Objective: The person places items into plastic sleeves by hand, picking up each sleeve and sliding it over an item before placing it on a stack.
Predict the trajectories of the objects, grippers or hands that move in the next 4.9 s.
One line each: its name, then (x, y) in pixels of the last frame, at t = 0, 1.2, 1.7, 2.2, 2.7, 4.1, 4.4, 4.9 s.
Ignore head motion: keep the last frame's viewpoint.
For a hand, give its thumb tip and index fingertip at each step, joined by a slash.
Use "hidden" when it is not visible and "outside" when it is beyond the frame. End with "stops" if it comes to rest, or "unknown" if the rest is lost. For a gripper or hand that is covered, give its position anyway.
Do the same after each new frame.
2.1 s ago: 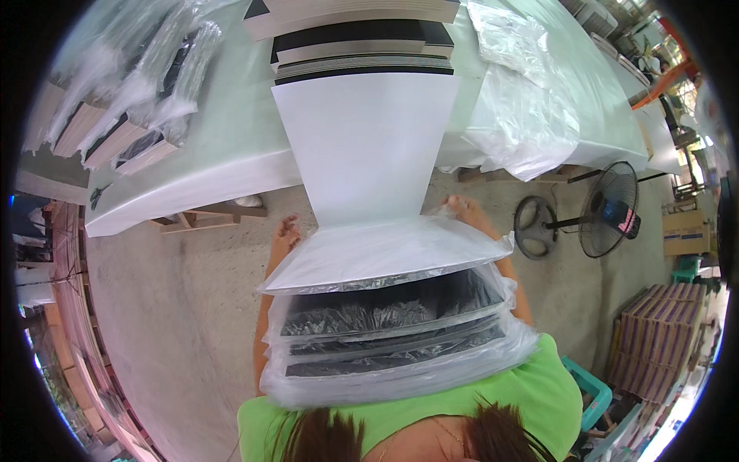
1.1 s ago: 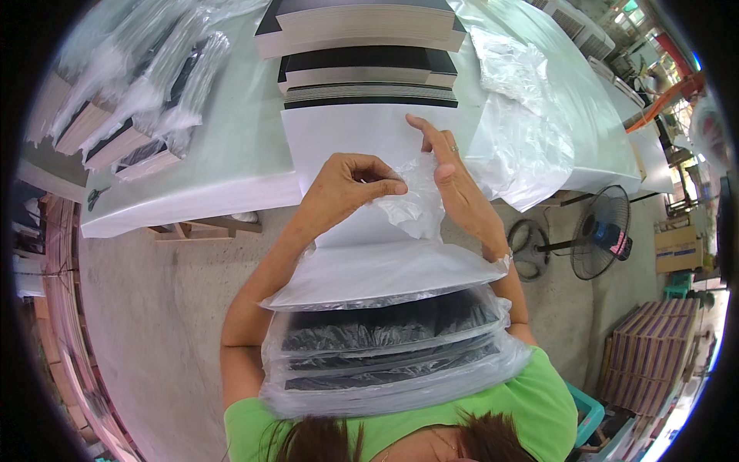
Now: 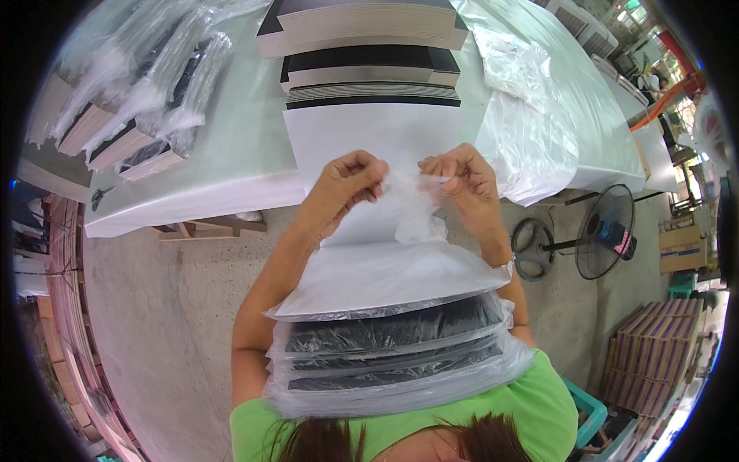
clear plastic sleeve: (413, 206) (391, 201) (381, 172) (387, 134) (419, 130) (366, 279) (363, 280) (376, 294)
black and white board: (375, 165) (375, 165) (375, 165) (382, 176) (411, 173) (365, 279) (363, 281) (376, 294)
clear plastic sleeve: hidden hidden hidden hidden hidden (493, 166) (493, 166) (481, 176)
left hand: (381, 166)/(379, 170) (291, 165)/(313, 146) (254, 179)/(274, 155) (274, 144)/(278, 118) (263, 160)/(262, 118) (308, 264)/(310, 258) (294, 286)/(295, 282) (282, 309)/(284, 309)
right hand: (436, 179)/(437, 172) (507, 201)/(470, 193) (499, 162)/(451, 154) (471, 142)/(475, 112) (468, 128)/(461, 110) (411, 226)/(407, 220) (415, 222)/(412, 218) (486, 189)/(495, 181)

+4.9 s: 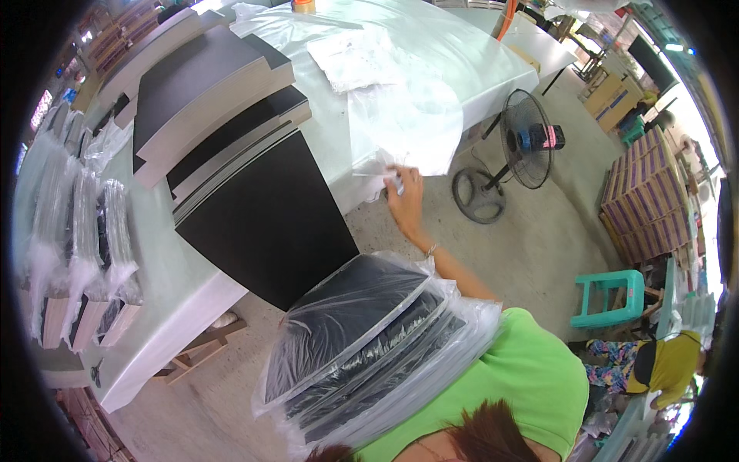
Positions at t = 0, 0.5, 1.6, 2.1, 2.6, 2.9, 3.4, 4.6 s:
clear plastic sleeve: (383, 171) (393, 156) (306, 212) (304, 241) (307, 269) (306, 280) (305, 285) (302, 273)
left hand: (297, 381)/(299, 380) (284, 362)/(287, 361) (290, 238)/(251, 219) (262, 239)/(265, 237) (279, 254)/(285, 256) (282, 259)/(288, 258) (285, 261)/(289, 266) (196, 293)/(224, 272)
right hand: (387, 181)/(391, 170) (383, 142)/(394, 128) (316, 201)/(284, 177) (332, 227)/(292, 194) (309, 245)/(277, 229) (301, 261)/(269, 252) (298, 263)/(290, 263) (349, 176)/(325, 200)

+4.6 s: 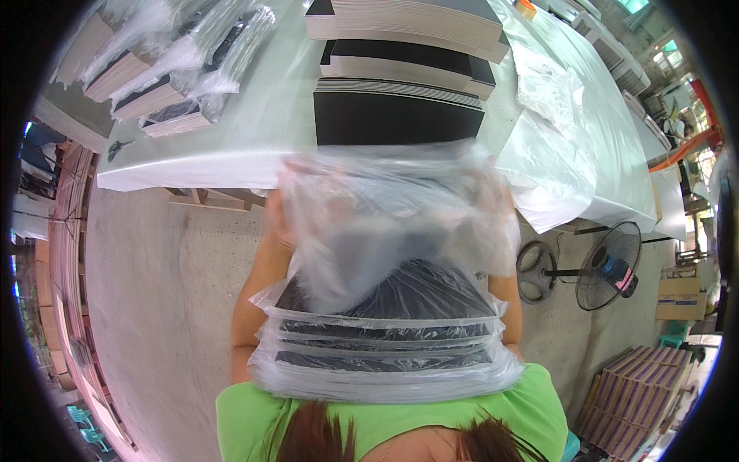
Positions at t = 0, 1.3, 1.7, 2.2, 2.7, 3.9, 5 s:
clear plastic sleeve: (395, 214) (452, 189) (398, 248) (384, 274) (384, 275) (391, 274) (391, 274)
black and white board: (396, 144) (405, 191) (395, 243) (385, 274) (385, 275) (391, 274) (391, 274)
left hand: (301, 151)/(343, 156) (303, 145)/(317, 103) (310, 222)/(327, 209) (326, 225)/(329, 222) (325, 224)/(328, 221) (305, 246)/(307, 242) (275, 210)/(277, 202)
right hand: (502, 178)/(470, 178) (514, 157)/(515, 132) (488, 230)/(477, 210) (439, 240)/(437, 233) (442, 228)/(439, 231) (533, 158)/(537, 159) (561, 118)/(551, 113)

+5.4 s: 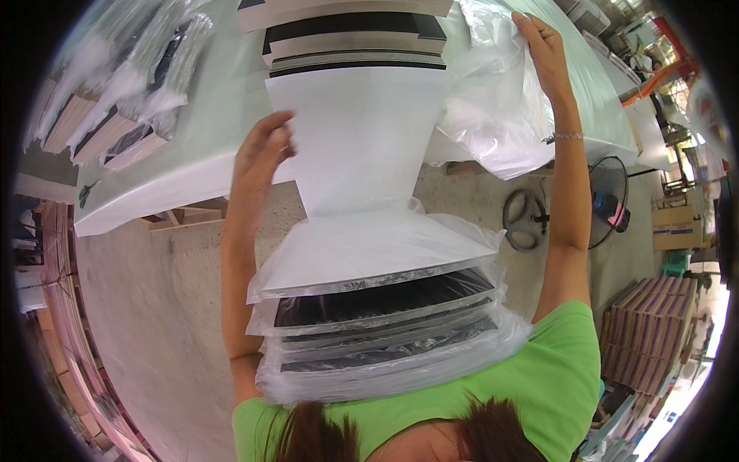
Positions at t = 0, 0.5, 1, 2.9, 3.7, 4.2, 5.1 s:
clear plastic sleeve: (494, 102) (454, 138) (397, 154) (352, 157) (331, 197) (338, 174) (359, 206)
clear plastic sleeve: hidden hidden hidden (499, 166) (486, 129) stops
left hand: (284, 134)/(289, 114) (402, 121)/(410, 112) (384, 137)/(391, 139) (282, 161)/(291, 167) (358, 180)/(357, 182) (303, 155)/(307, 159) (300, 180)/(324, 159)
right hand: (519, 19)/(508, 28) (510, 31)/(482, 30) (436, 106)/(436, 82) (546, 194)/(546, 190) (381, 183)/(364, 162) (405, 139)/(402, 131) (464, 148)/(440, 132)

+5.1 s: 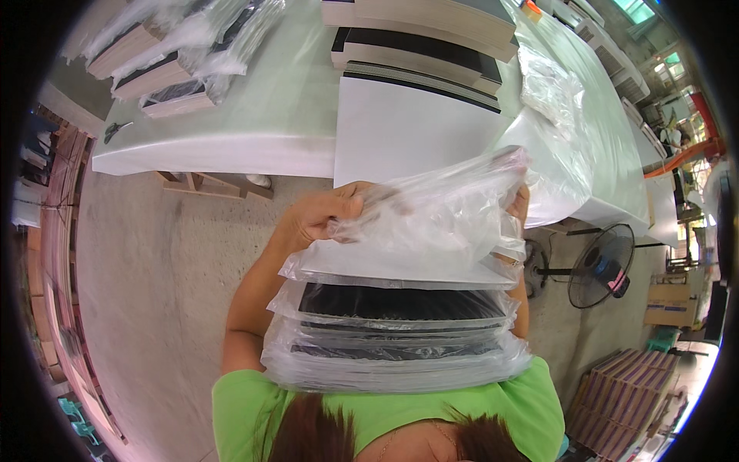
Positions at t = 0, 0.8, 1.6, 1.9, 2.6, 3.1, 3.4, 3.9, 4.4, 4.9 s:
clear plastic sleeve: (427, 214) (418, 195) (441, 149) (443, 144) (399, 218) (412, 270) stops
black and white board: (410, 144) (410, 144) (421, 157) (425, 165) (398, 218) (410, 270) stops
clear plastic sleeve: (548, 179) (548, 179) (548, 179) (548, 179) (548, 179) (537, 234) (559, 206) (496, 194) (473, 184) (463, 200)
left hand: (361, 179)/(382, 167) (289, 164)/(331, 157) (332, 107)/(350, 69) (321, 113)/(340, 77) (317, 213)/(327, 213) (341, 198)/(344, 193) (475, 212)/(471, 193) (460, 170)/(446, 166) (452, 140)/(444, 118) (460, 161)/(457, 161)
right hand: (504, 189)/(486, 170) (510, 180)/(484, 168) (521, 139)/(522, 118) (519, 137)/(515, 118) (470, 223)/(467, 228) (567, 191)/(536, 181) (610, 169)/(547, 111) (568, 158)/(511, 107) (548, 158)/(495, 106) (524, 160)/(482, 117)

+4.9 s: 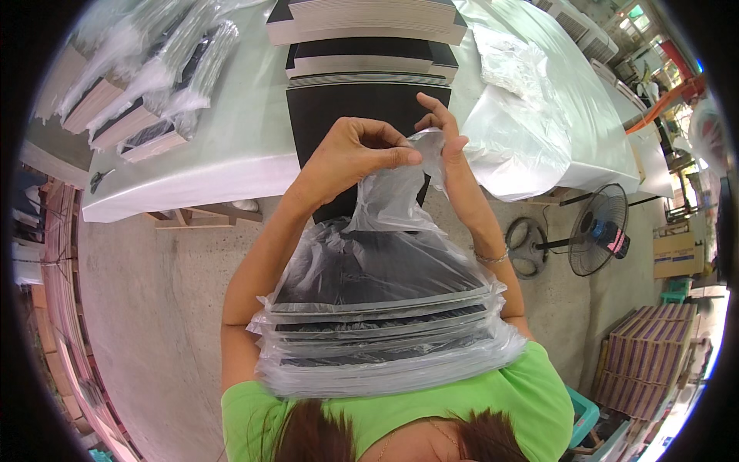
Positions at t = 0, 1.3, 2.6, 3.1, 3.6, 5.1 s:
clear plastic sleeve: (393, 191) (400, 175) (392, 201) (399, 169) (381, 139) (383, 249)
black and white board: (367, 139) (367, 139) (367, 139) (367, 139) (367, 139) (385, 251)
left hand: (409, 152)/(408, 153) (399, 147)/(394, 155) (333, 186)/(363, 187) (288, 175)/(333, 158) (290, 129)/(279, 129) (299, 232)/(305, 215)
right hand: (469, 136)/(424, 103) (462, 141)/(457, 137) (481, 122)/(455, 121) (530, 158)/(500, 127) (502, 157)/(472, 127) (451, 221)/(444, 209)

